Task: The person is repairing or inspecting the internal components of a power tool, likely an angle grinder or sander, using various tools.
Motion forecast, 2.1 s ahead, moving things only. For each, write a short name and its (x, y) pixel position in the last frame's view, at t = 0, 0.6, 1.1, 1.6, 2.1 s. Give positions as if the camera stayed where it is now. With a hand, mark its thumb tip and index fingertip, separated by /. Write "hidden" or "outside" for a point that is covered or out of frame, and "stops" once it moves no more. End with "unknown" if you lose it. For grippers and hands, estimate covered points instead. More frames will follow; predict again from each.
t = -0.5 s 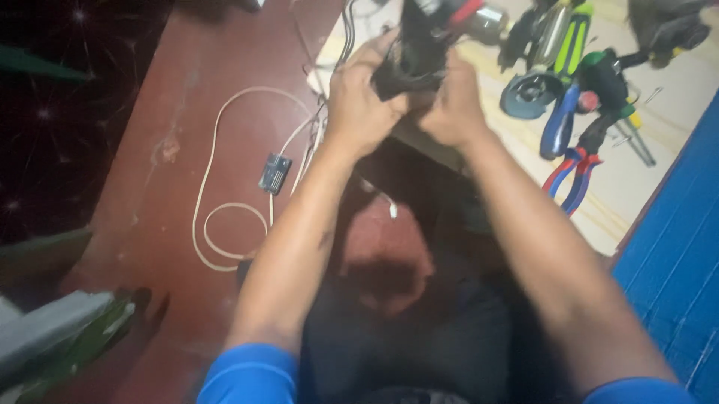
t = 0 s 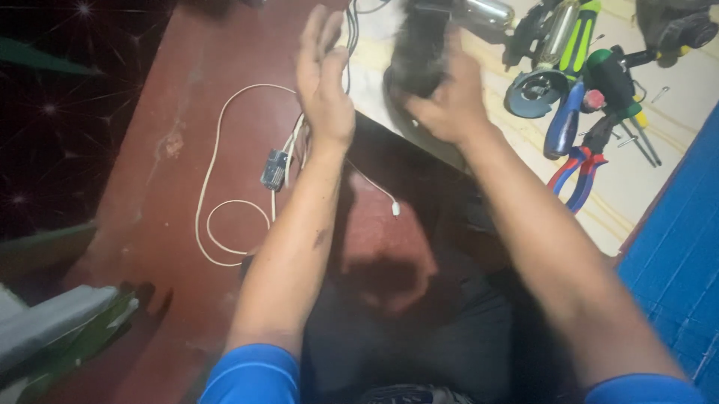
dark angle grinder motor housing: (420, 50) (427, 43) (352, 52) (339, 53) (346, 51)
left hand: (334, 55)/(321, 13) (358, 58)/(353, 28) (291, 9)/(346, 2) (330, 18)/(355, 24) (338, 15)/(359, 21)
right hand: (394, 87)/(427, 31) (399, 83)/(441, 9) (465, 61)/(467, 45) (379, 113)/(377, 94) (388, 109)/(386, 96)

